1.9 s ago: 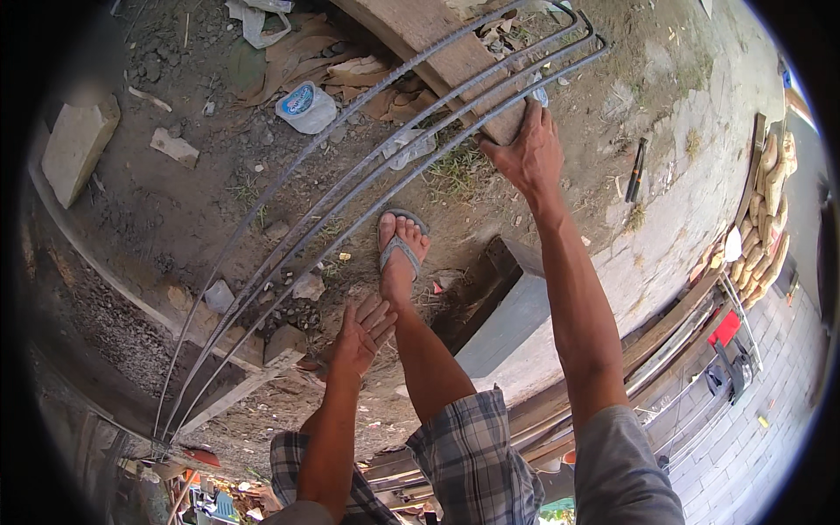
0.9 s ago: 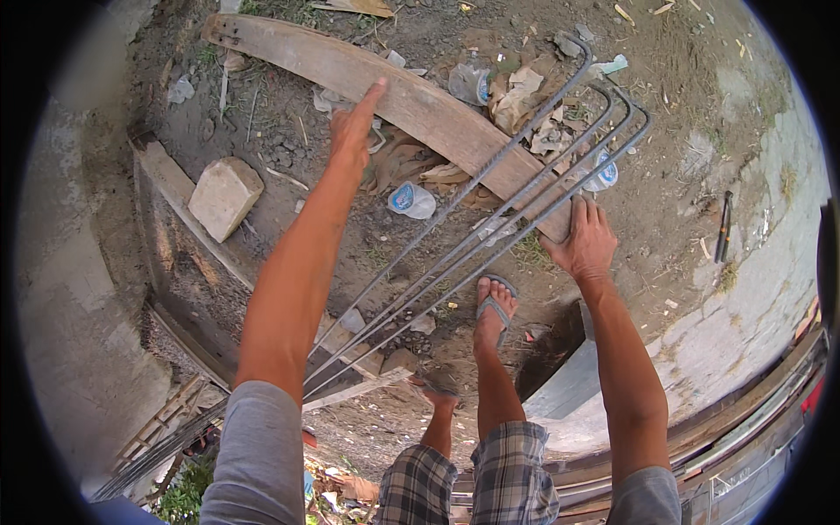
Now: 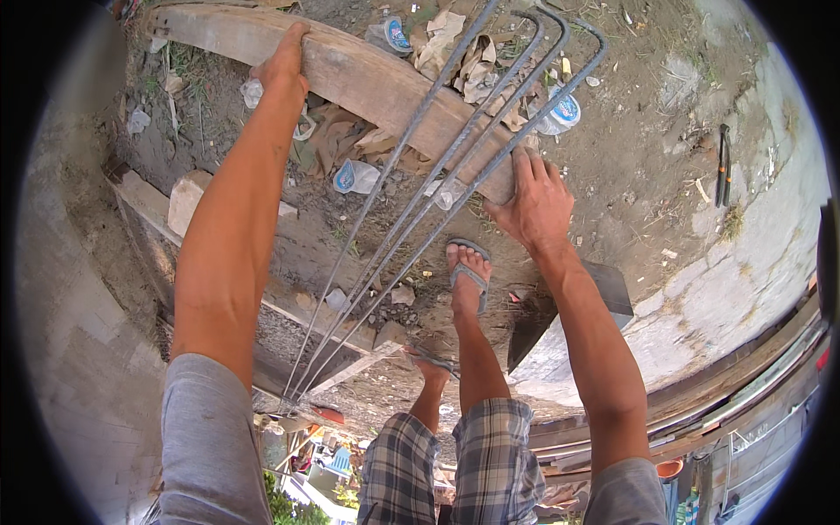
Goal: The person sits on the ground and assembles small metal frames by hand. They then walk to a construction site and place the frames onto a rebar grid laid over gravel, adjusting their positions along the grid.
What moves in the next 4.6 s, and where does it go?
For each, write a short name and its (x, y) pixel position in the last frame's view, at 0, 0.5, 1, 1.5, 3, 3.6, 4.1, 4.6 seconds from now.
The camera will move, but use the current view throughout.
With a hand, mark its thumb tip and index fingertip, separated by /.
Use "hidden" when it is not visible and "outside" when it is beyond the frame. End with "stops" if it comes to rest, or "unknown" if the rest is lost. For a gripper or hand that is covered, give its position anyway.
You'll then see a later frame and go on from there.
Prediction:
long wooden plank: (354, 76) (357, 80) (401, 103) (431, 113) (204, 86) stops
left hand: (311, 28)/(266, 67) (409, 201)/(433, 210) (401, 252)/(410, 237) (400, 255)/(411, 242) (412, 469)/(416, 459) (442, 497)/(452, 484) (478, 495)/(490, 482) (420, 490)/(427, 481)
right hand: (497, 207)/(518, 152) (501, 205)/(528, 146) (513, 213)/(539, 155) (523, 207)/(550, 149) (610, 358)/(654, 295) (340, 482)/(315, 463) (344, 457)/(341, 443) (287, 458)/(279, 446)

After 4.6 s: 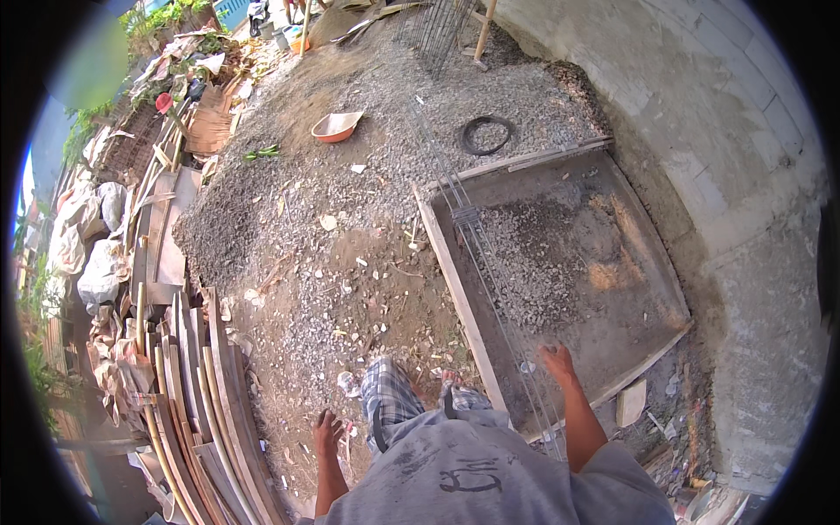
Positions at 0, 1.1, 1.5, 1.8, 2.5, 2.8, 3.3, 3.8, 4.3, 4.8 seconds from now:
square metal stirrup: hidden hidden hidden hidden (447, 205) (449, 206) (447, 199) (445, 178) (441, 171) (441, 171)
left hand: (327, 414)/(324, 411) (337, 218)/(334, 220) (349, 192)/(344, 196) (366, 192)/(360, 197) (390, 222)/(392, 215) (391, 220)/(392, 215) (396, 207)/(395, 204) (444, 181)/(443, 179) (436, 167)/(436, 165) (427, 166)/(425, 166)
right hand: (538, 351)/(546, 343) (496, 303)/(501, 311) (493, 291)/(498, 301) (465, 260)/(465, 271) (460, 206)/(465, 211) (463, 205)/(466, 211) (462, 200)/(469, 202) (405, 250)/(413, 253) (400, 259)/(408, 266) (389, 257)/(397, 264)

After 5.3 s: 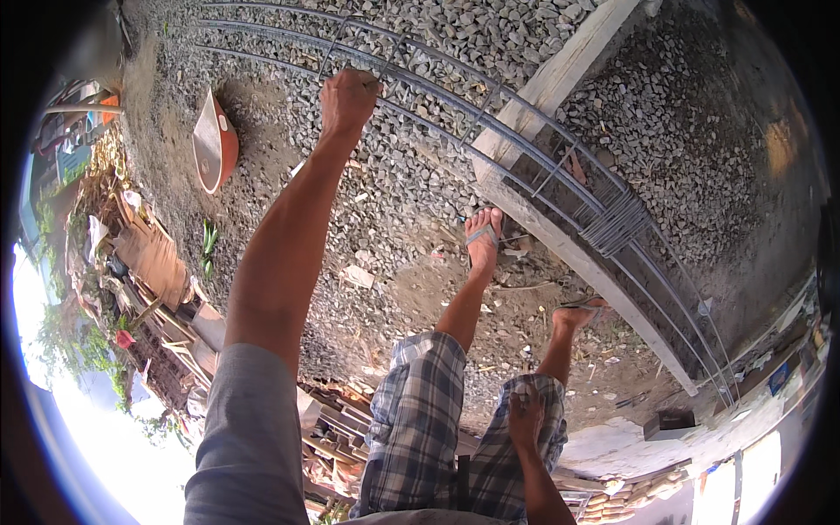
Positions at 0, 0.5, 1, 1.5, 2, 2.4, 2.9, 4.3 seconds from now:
bundle of metal stirrups: (616, 223) (616, 223) (616, 223) (616, 223) (616, 223) (612, 216) (610, 217) (645, 243)
square metal stirrup: (483, 113) (479, 110) (469, 103) (476, 112) stops
square metal stirrup: (553, 171) (553, 171) (553, 171) (553, 157) (541, 157) stops
left hand: (378, 83)/(376, 82) (470, 133)/(459, 123) (462, 127)/(450, 115) (530, 180)/(521, 172) (575, 221)/(564, 212) (572, 234)/(565, 238) (563, 221)/(554, 218) (625, 254)/(615, 245)
right hand: (514, 396)/(529, 383) (516, 397)/(530, 386) (518, 399)/(533, 388) (533, 388)/(544, 378) (608, 250)/(606, 248) (594, 243)/(592, 245) (608, 241)/(608, 240) (626, 258)/(628, 250)

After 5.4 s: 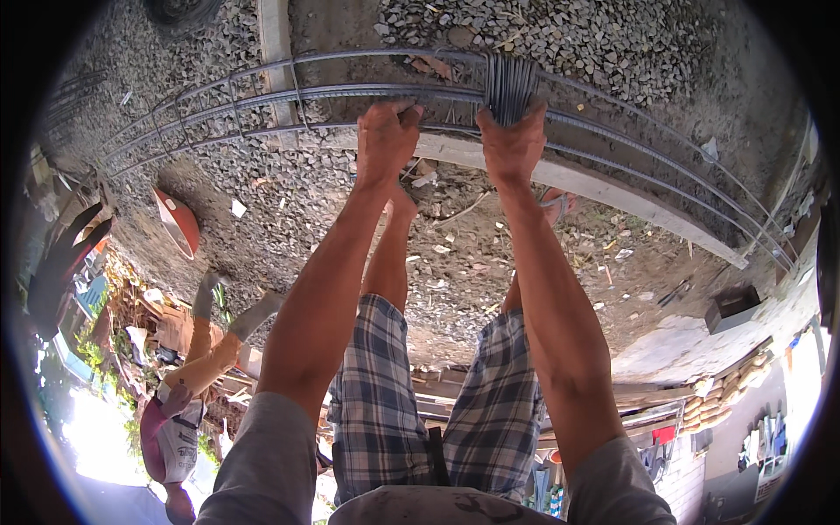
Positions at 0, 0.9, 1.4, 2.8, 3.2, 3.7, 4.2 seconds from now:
bundle of metal stirrups: (511, 89) (591, 111) (589, 113) (627, 133) (603, 121) (603, 120) (648, 137)
left hand: (420, 107)/(406, 102) (407, 111)/(392, 103) (410, 360)/(401, 334) (411, 347)/(404, 325) (414, 346)/(408, 324) stops
right hand: (486, 111)/(526, 99) (575, 127)/(608, 123) (560, 124)/(589, 119) (604, 141)/(610, 139) (580, 134)/(593, 135) (585, 131)/(599, 132) (630, 149)/(641, 149)

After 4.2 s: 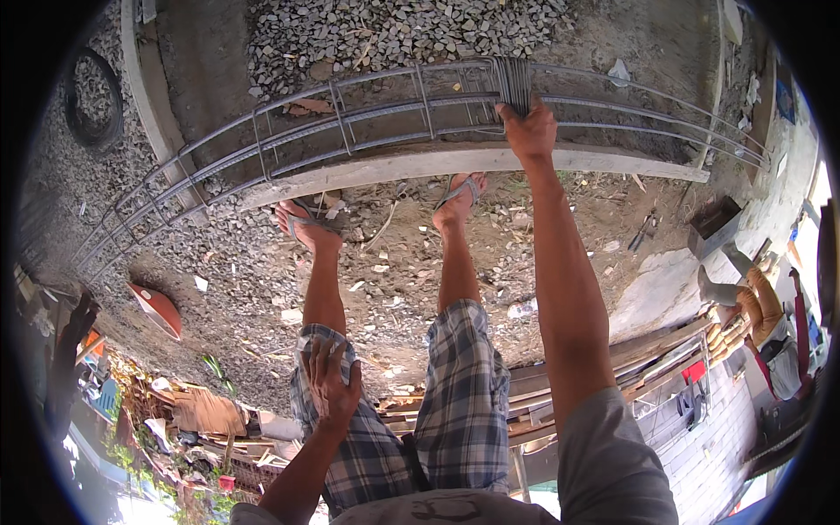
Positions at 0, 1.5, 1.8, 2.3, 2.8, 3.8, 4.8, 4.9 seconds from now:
bundle of metal stirrups: (512, 85) (532, 85) (535, 90) (559, 88) (592, 92) (576, 92) (636, 101) (628, 98)
square metal stirrup: hidden (512, 108) (519, 101) (515, 97) (515, 97) (515, 97) (559, 96) (561, 92)
left hand: (356, 364)/(343, 346) (360, 362)/(350, 342) (362, 362)/(351, 342) (361, 360)/(352, 342) (366, 360)/(356, 341) (471, 351)/(459, 328) (550, 116)/(534, 112) (552, 118)/(532, 111)
right hand: (500, 106)/(517, 102) (523, 103)/(535, 107) (531, 106)/(538, 106) (552, 104)/(561, 105) (586, 104)/(595, 107) (574, 109)/(578, 110) (633, 117)/(633, 115) (625, 114)/(624, 110)

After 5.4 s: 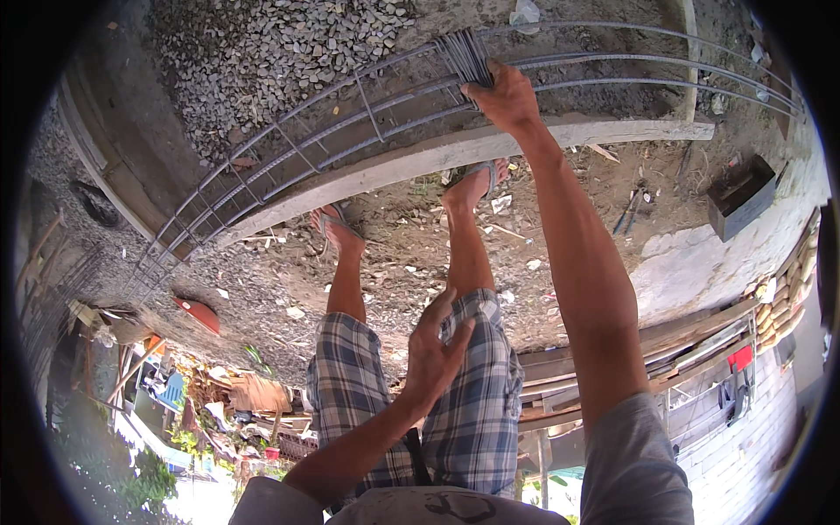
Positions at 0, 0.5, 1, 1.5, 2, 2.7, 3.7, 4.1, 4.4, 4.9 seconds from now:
bundle of metal stirrups: (466, 60) (473, 58) (482, 53) (513, 50) (529, 50) (603, 42) (612, 50) (612, 50) (612, 50) (604, 44)
square metal stirrup: hidden hidden hidden hidden (506, 67) (500, 65) (485, 61) (451, 74) stops
square metal stirrup: hidden hidden hidden hidden (511, 65) (508, 65) (503, 59) (486, 59) (531, 53) (525, 56)
left hand: (473, 322)/(453, 291) (523, 384)/(525, 360) (522, 380)/(526, 356) (522, 379)/(524, 356) (523, 379)/(525, 357) (524, 377)/(528, 358) (522, 377)/(526, 357) (522, 376)/(526, 357) (523, 376)/(527, 356) (532, 370)/(534, 353)
right hand: (464, 86)/(488, 69) (471, 84)/(488, 63) (481, 76)/(499, 74) (514, 66)/(530, 73) (525, 72)/(528, 78) (592, 55)/(606, 61) (482, 98)/(493, 94) (488, 82)/(498, 84) (533, 78)/(537, 76) (581, 59)/(587, 63)

